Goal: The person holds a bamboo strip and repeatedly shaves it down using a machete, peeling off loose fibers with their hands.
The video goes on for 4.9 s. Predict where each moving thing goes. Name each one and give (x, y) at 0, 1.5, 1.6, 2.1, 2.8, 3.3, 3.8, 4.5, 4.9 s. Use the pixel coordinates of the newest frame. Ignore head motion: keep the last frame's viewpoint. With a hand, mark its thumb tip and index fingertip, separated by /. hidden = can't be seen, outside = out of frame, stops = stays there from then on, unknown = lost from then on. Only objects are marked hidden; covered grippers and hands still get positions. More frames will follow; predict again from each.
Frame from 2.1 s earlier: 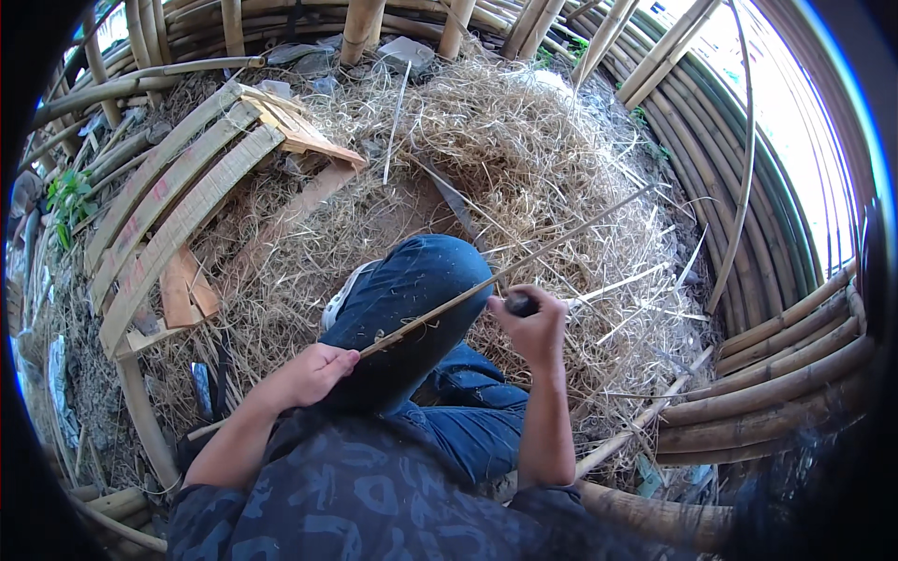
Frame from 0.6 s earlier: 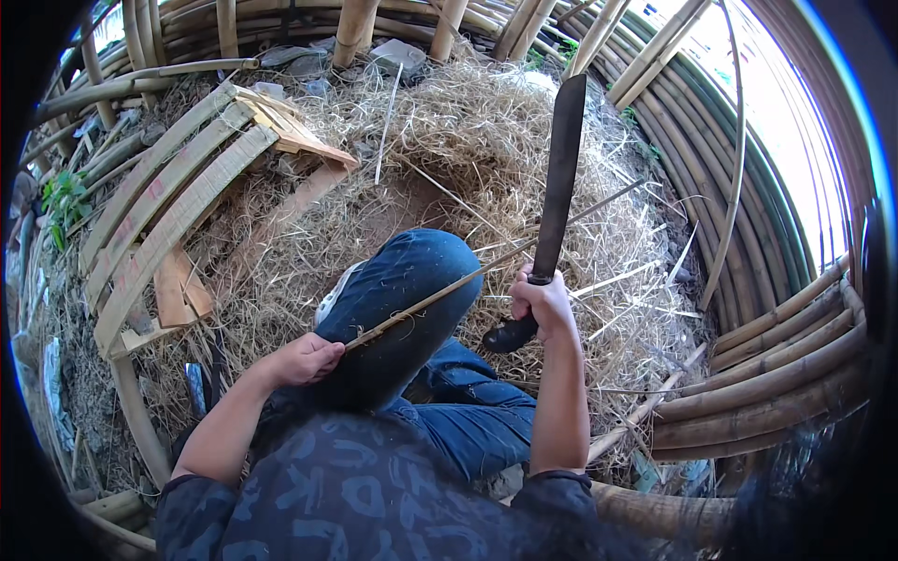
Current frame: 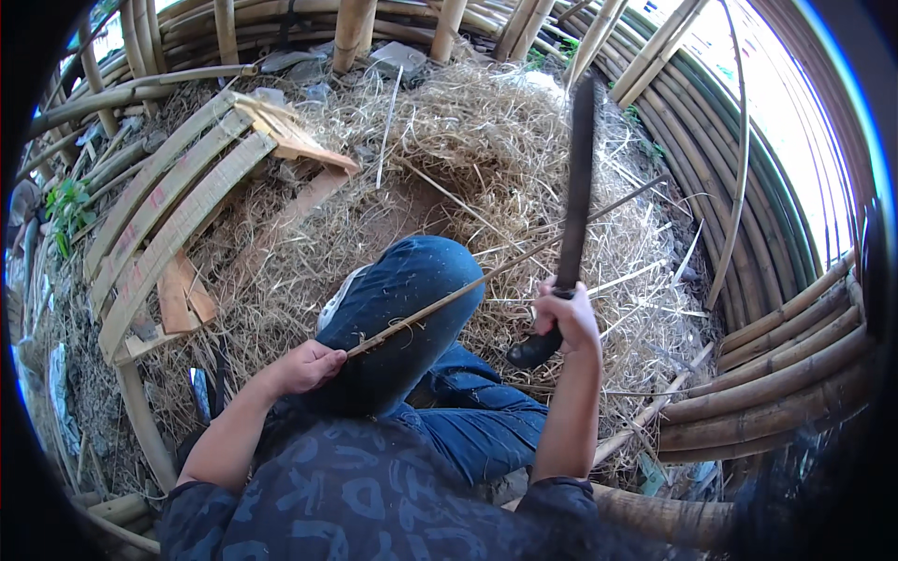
machete with black handle: (577, 217) (390, 301) (396, 299) (480, 292) (562, 217) (506, 238) (414, 288) (551, 226) (596, 212)
long thin bamboo strip: (491, 275) (473, 281) (472, 280) (428, 307) (447, 304) (434, 309) (437, 310) (434, 322) (444, 319)
left hand: (345, 354)/(326, 377) (351, 360)/(339, 384) (349, 361)/(342, 380) (353, 371)/(337, 383) (353, 360)/(335, 368) stops
right hand: (536, 302)/(546, 294) (419, 388)/(429, 385) (418, 393)/(429, 390) (457, 382)/(468, 381) (516, 299)/(526, 293) (486, 328)/(495, 322) (427, 372)/(436, 369) (528, 313)/(540, 308) (549, 295)/(560, 287)

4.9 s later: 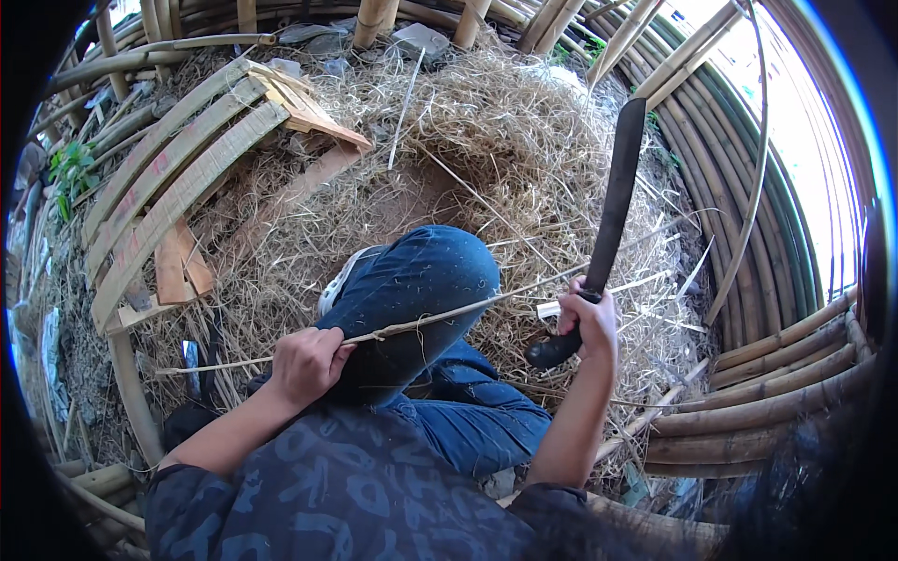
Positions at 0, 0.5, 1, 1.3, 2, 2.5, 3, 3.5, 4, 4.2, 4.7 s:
machete with black handle: (615, 217) (591, 249) (592, 244) (419, 283) (480, 272) (570, 248) (550, 264) (487, 286) (477, 295) (471, 292) (475, 288)
long thin bamboo strip: (449, 313) (447, 310) (442, 313) (449, 313) (434, 318) (435, 321) (443, 313) (441, 311) (433, 316) (434, 317) (427, 318)
right hand: (558, 298)/(570, 290) (537, 324)/(546, 318) (545, 320)/(555, 311) (436, 383)/(446, 368) (458, 370)/(472, 354) (519, 330)/(533, 318) (487, 350)/(503, 340) (442, 379)/(455, 372) (435, 389)/(449, 380) (437, 384)/(448, 377) (442, 385)/(455, 377)

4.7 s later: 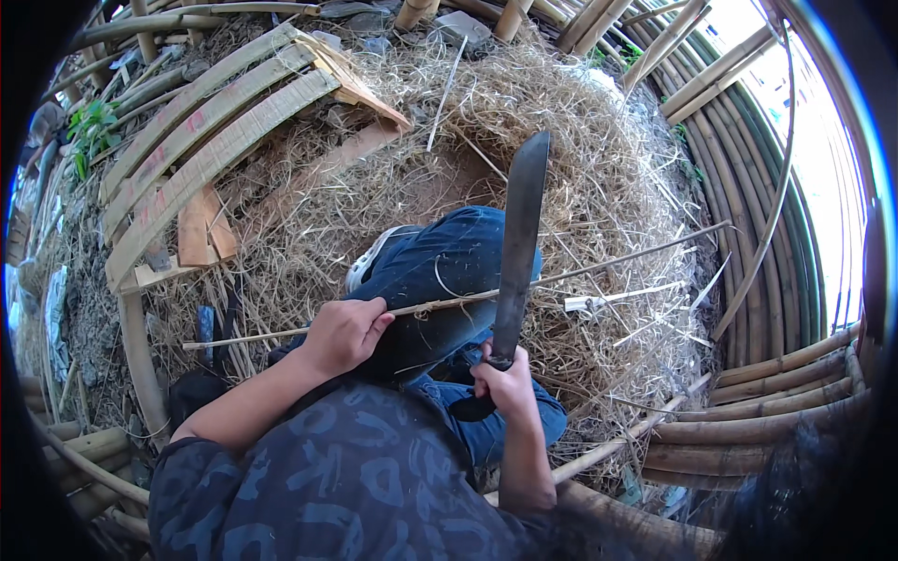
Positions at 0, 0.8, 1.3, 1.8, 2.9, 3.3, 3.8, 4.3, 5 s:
machete with black handle: (515, 273) (509, 278) (502, 279) (500, 280) (506, 279) (489, 276) (481, 275) (501, 280) (475, 276)
right hand: (474, 367)/(487, 360) (471, 375)/(483, 364) (464, 374)/(477, 365) (465, 377)/(478, 369) (463, 375)/(475, 366) (459, 376)/(468, 366) (458, 373)/(467, 364) (455, 378)/(468, 367) (454, 379)/(461, 367)

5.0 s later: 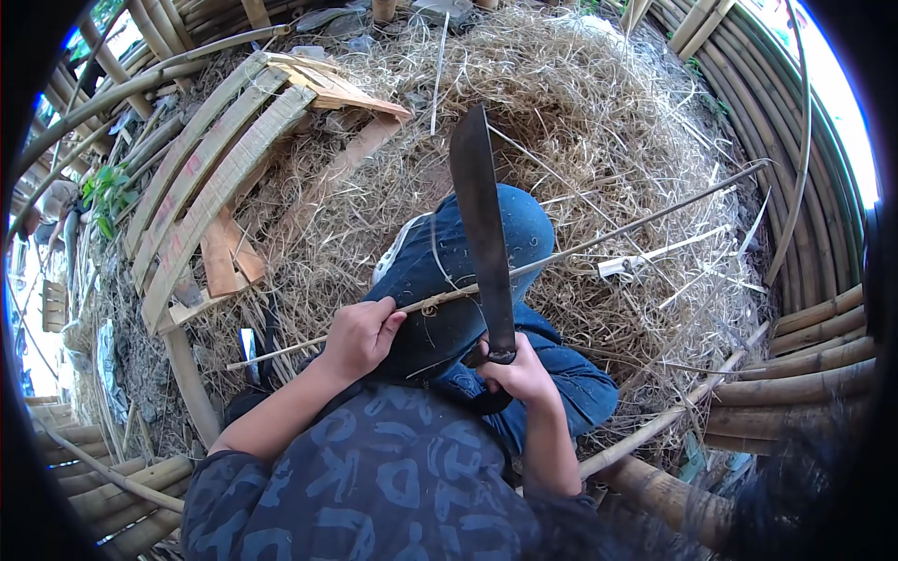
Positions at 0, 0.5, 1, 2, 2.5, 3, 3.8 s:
machete with black handle: (490, 257) (490, 255) (510, 250) (498, 254) (499, 256) (487, 260) (477, 262)
long thin bamboo strip: (474, 289) (475, 289) (487, 284) (483, 289) (483, 288) (512, 277) (504, 279)
right hand: (481, 369)/(487, 355) (484, 365)/(491, 355) (490, 360)/(491, 335) (482, 363)/(485, 329) (480, 373)/(485, 344) (479, 378)/(483, 355) (477, 369)/(476, 334)

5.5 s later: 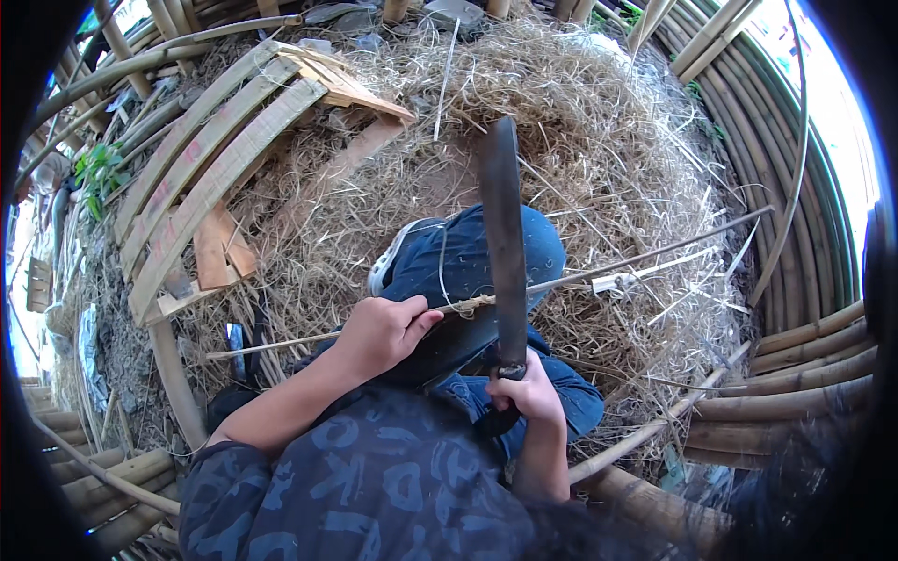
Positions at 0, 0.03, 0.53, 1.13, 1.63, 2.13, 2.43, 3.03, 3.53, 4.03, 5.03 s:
machete with black handle: (509, 271) (518, 269) (549, 271) (539, 265) (530, 262) (468, 237) (459, 234) (649, 209) (473, 237) (491, 241) (544, 223)
long thin bamboo strip: (488, 299) (492, 297) (509, 305) (509, 297) (512, 295) (525, 286) (526, 288) (507, 292) (510, 293) (512, 293) (539, 261)
left hand: (439, 315)/(412, 323) (440, 313)/(414, 322) (462, 315)/(444, 319) (462, 308)/(448, 312) (457, 314)/(443, 320) (440, 321)/(420, 331) (443, 323)/(420, 332) (440, 321)/(418, 331) (441, 321)/(418, 330) (448, 317)/(427, 326) (409, 318)/(386, 331)
right hand: (490, 387)/(495, 363) (493, 383)/(501, 359) (511, 375)/(522, 348) (496, 369)/(504, 340) (499, 361)/(513, 335) (521, 333)/(547, 306) (520, 325)/(537, 317) (620, 309)/(624, 314) (553, 320)/(565, 316) (568, 312)/(585, 305) (612, 290)/(622, 294)

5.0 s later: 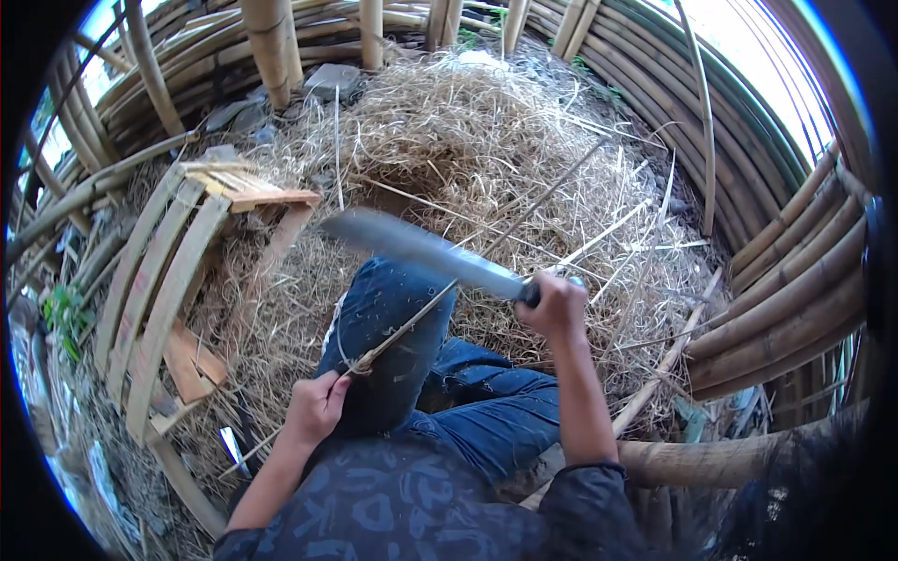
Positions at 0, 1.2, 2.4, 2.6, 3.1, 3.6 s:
machete with black handle: (441, 257) (595, 181) (399, 264) (376, 294) (403, 263) (407, 264)
long thin bamboo strip: (443, 293) (439, 290) (433, 326) (425, 337) (428, 331) (431, 327)
left hand: (346, 380)/(333, 396) (322, 405)/(316, 419) (333, 428)/(331, 439) (332, 426)/(328, 438) stops
right hand: (527, 291)/(538, 291) (594, 246)/(596, 256) (469, 345)/(487, 341) (455, 337)/(481, 337) (467, 316)/(507, 317) (475, 314)/(517, 316)

